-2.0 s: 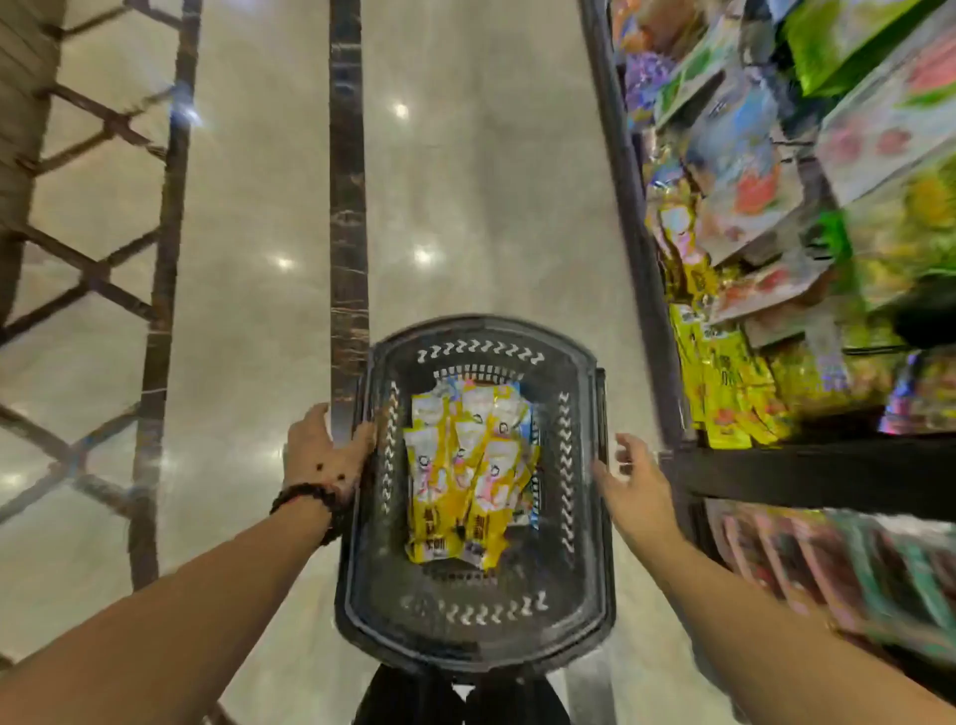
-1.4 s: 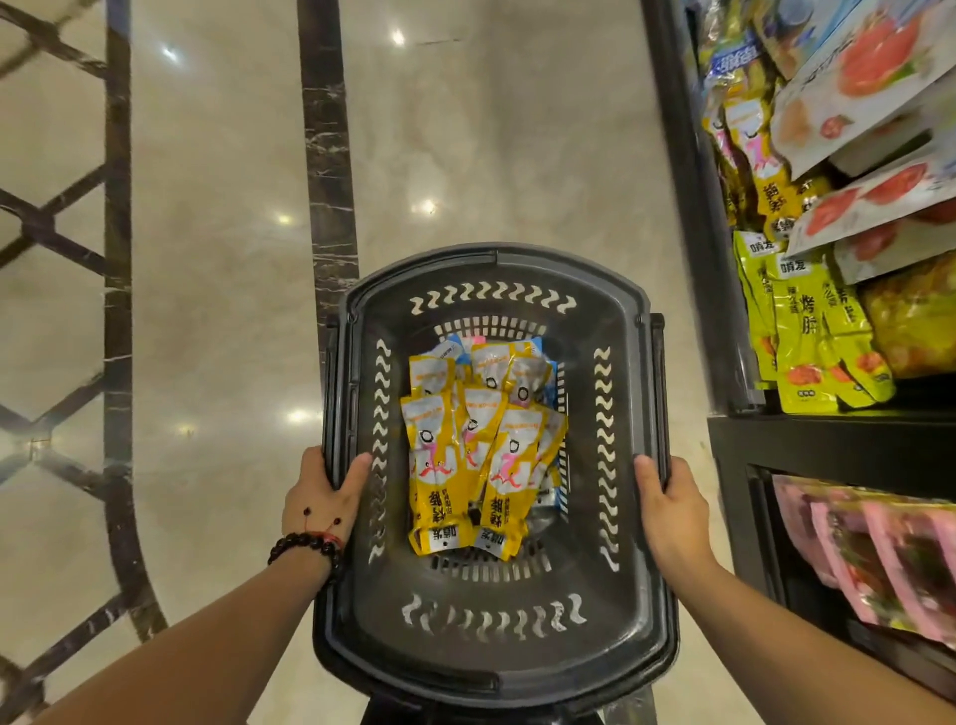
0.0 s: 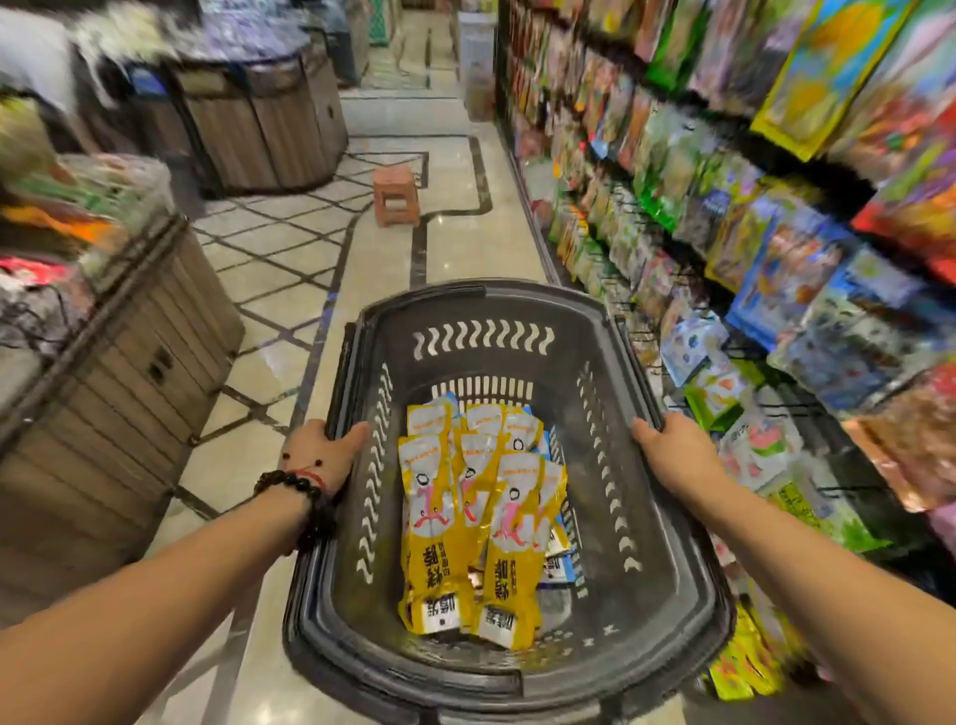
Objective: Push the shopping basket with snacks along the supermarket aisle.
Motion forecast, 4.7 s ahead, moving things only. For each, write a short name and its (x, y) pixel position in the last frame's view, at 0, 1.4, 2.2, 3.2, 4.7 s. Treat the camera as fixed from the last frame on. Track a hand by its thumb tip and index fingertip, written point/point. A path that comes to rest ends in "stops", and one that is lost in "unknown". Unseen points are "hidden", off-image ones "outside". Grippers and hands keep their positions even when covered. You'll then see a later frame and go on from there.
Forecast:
dark gray shopping basket: (500, 501) (496, 122) (472, 71) (472, 65) (476, 151)
left hand: (364, 419)/(336, 437) (444, 98)/(434, 112) (437, 48)/(433, 52) (446, 49)/(442, 52) (463, 133)/(457, 135)
right hand: (633, 417)/(650, 444) (545, 96)/(551, 105) (507, 54)/(512, 63) (500, 51)/(502, 50) (498, 141)/(499, 145)

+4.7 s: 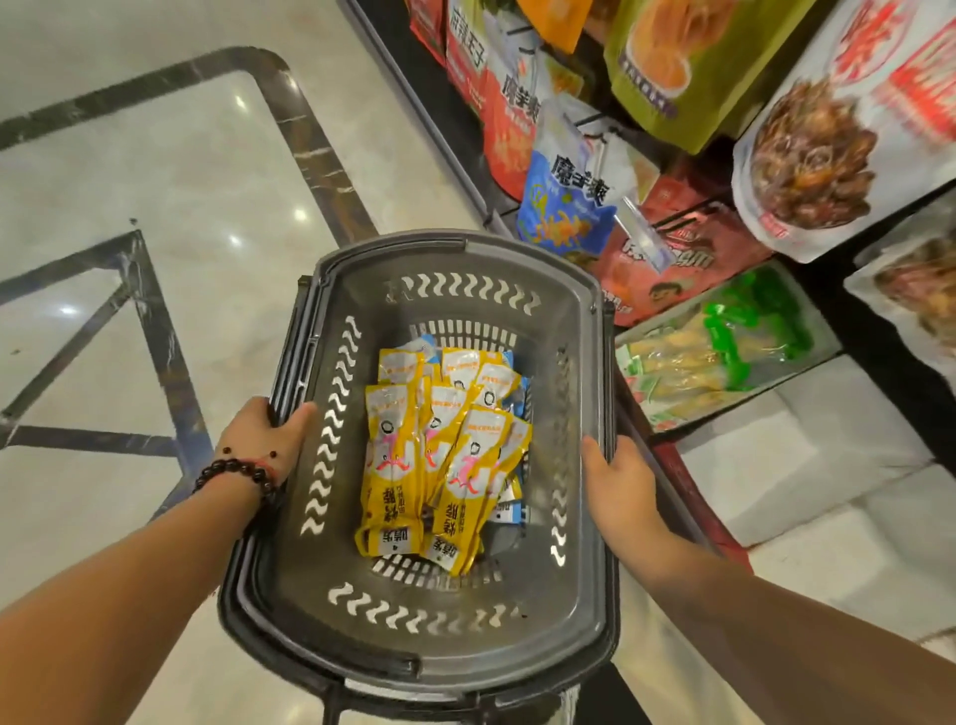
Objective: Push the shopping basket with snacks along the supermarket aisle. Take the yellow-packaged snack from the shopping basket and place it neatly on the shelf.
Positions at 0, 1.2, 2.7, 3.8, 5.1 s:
dark gray shopping basket: (441, 471) (427, 407) (390, 426) stops
yellow snack packet: (390, 466) (390, 466) (390, 466) (578, 409) (840, 562)
yellow snack packet: hidden hidden hidden (382, 417) (660, 477)
left hand: (312, 396)/(280, 421) (333, 273)/(309, 269) (453, 454)/(451, 423) (425, 378)/(405, 349) (708, 482)/(708, 468)
right hand: (588, 436)/(595, 450) (549, 416)/(558, 427) (573, 466)/(584, 451) (573, 421)/(574, 431) (826, 560)/(831, 556)

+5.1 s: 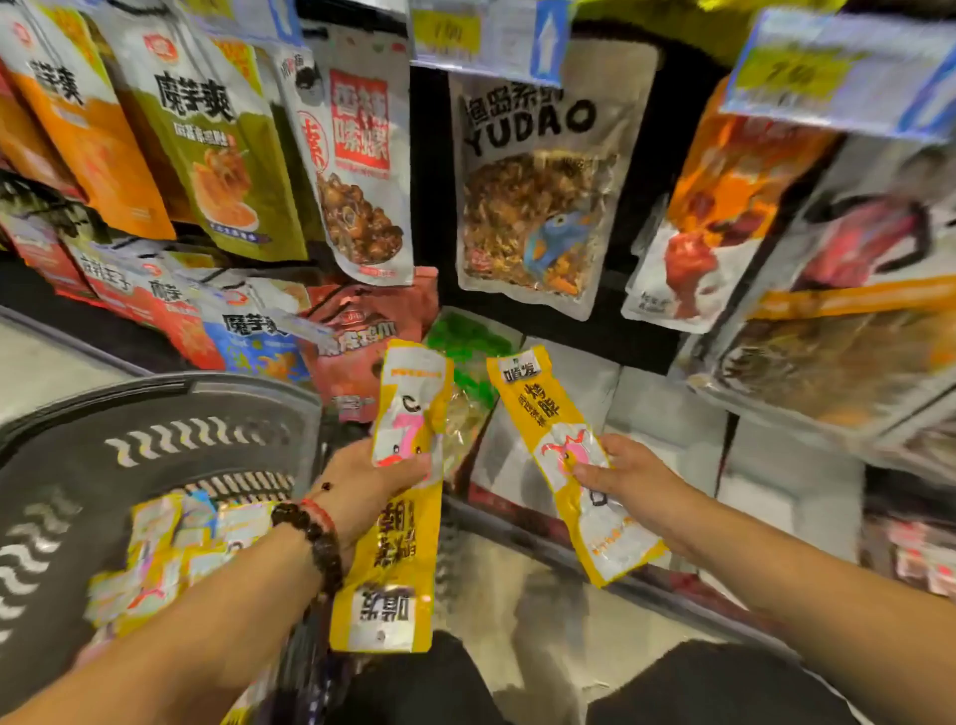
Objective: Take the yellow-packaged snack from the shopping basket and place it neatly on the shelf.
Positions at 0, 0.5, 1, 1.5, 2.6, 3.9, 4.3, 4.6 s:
yellow snack packet: (572, 460) (759, 552) (730, 535) (722, 542) (741, 529) (741, 529) (741, 529) hidden
yellow snack packet: (397, 496) (665, 520) (710, 514) (722, 516) (825, 542) (812, 533) (812, 533) hidden
left hand: (437, 471)/(435, 460) (675, 505)/(666, 506) (716, 511)/(694, 497) (723, 528)/(703, 506) (733, 532)/(691, 486) (736, 543)/(702, 501) (651, 476)/(623, 416) (382, 442)/(356, 414)
right hand: (569, 468)/(573, 463) (775, 558)/(772, 547) (737, 533)/(752, 514) (733, 528)/(749, 515) (808, 558)/(809, 550) (838, 584)/(836, 566) (729, 496)/(727, 479) (489, 447)/(484, 411)

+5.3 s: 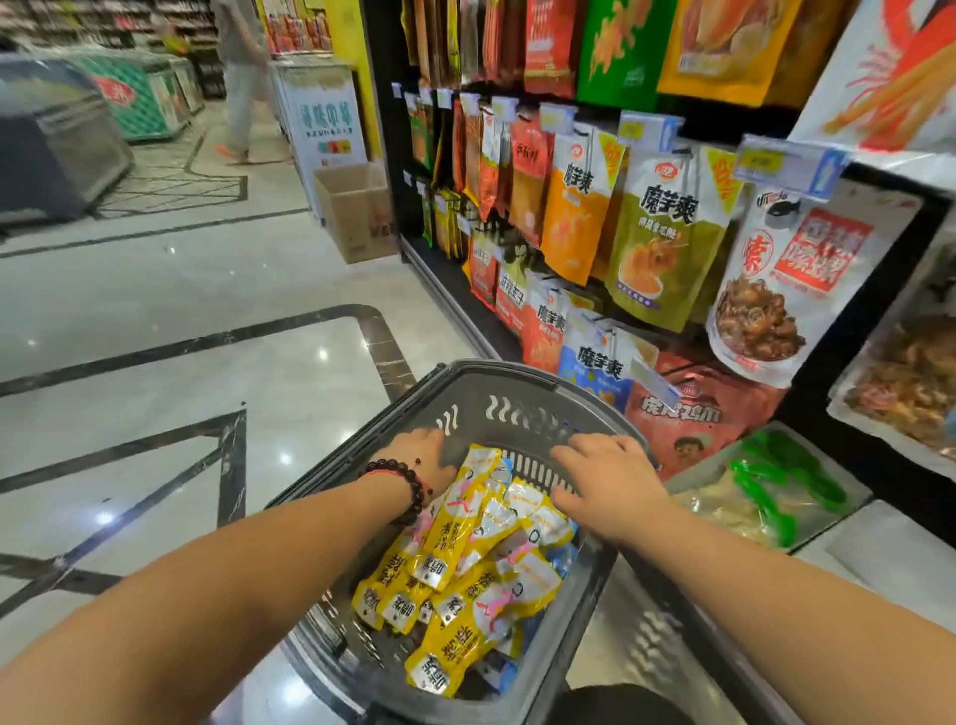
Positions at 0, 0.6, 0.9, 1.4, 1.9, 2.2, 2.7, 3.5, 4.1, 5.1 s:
yellow snack packet: hidden (422, 533) (414, 537) (487, 479) (568, 471) (605, 491) (634, 517) (701, 533) (703, 530) outside
yellow snack packet: hidden hidden hidden hidden hidden hidden (490, 541) (546, 522) (564, 507) outside
left hand: (454, 467)/(441, 440) (462, 546)/(428, 523) (444, 553)/(427, 529) (428, 446)/(415, 428) (492, 430)/(485, 419) (494, 567)/(475, 530) (488, 521)/(488, 515) (538, 537)/(572, 507) (563, 520)/(535, 491) outside
right hand: (555, 485)/(553, 452) (564, 520)/(561, 499) (562, 526)/(556, 504) (496, 482)/(501, 465) (558, 483)/(571, 495) (596, 506)/(607, 518) (622, 526)/(628, 537) (686, 536)/(680, 536) (687, 533)/(681, 534) outside

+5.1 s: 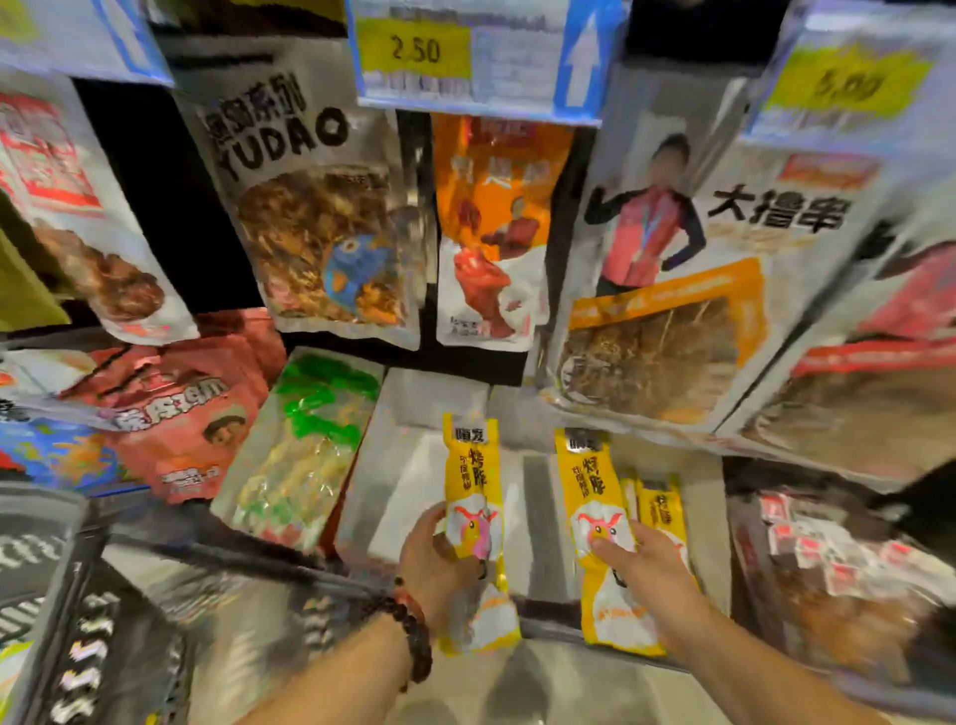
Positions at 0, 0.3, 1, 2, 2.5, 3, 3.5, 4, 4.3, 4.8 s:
yellow snack packet: (603, 538) (664, 538) (676, 526) (670, 541) (676, 542) (676, 542) hidden hidden hidden hidden
yellow snack packet: (476, 531) (544, 520) (595, 536) (627, 532) stops
left hand: (504, 550)/(474, 514) (564, 539)/(553, 512) (600, 574)/(590, 520) (610, 554)/(608, 545) (610, 566)/(602, 546) (544, 536)/(525, 493) outside outside outside outside
right hand: (595, 540)/(590, 530) (644, 533)/(664, 532) (639, 516)/(628, 516) (677, 567)/(673, 545) (716, 583)/(741, 551) (668, 543)/(681, 507) (66, 592)/(86, 532) outside outside outside

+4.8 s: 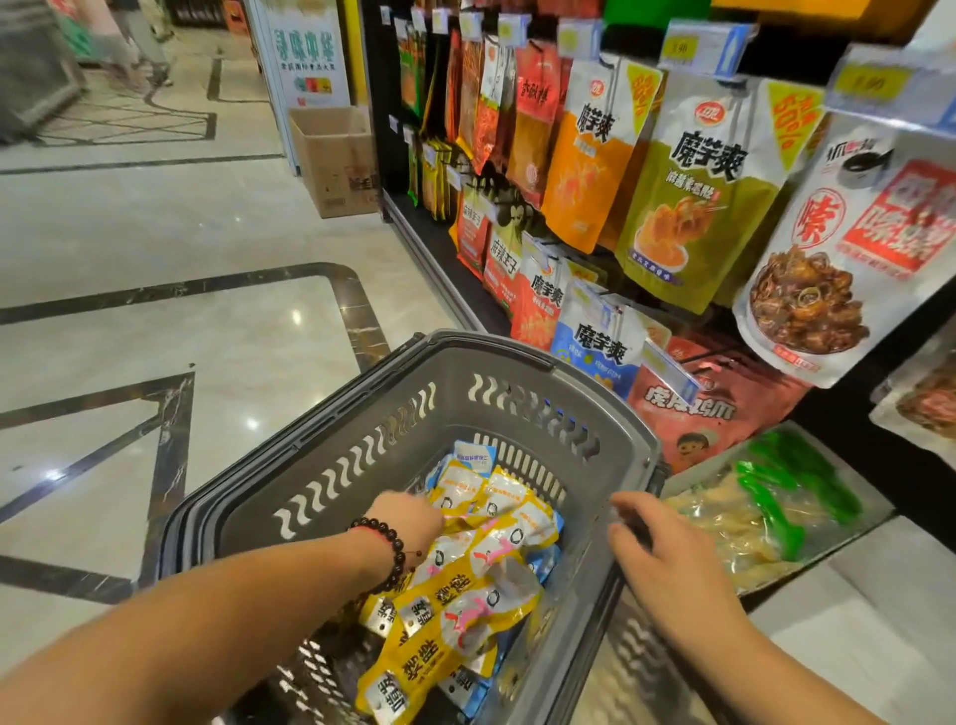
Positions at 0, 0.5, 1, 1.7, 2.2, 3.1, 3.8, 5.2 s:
yellow snack packet: (456, 531) (563, 523) (677, 540) (691, 571) (914, 640) outside outside outside
yellow snack packet: hidden hidden (443, 548) (457, 549) (654, 547) outside outside outside
left hand: (419, 524)/(428, 520) (524, 476)/(539, 465) (465, 567)/(445, 536) (470, 526)/(462, 525) (678, 546)/(677, 538) outside outside outside
right hand: (613, 527)/(606, 504) (588, 500)/(548, 519) (673, 544)/(655, 522) (685, 575)/(674, 552) (923, 654)/(901, 632) outside outside outside

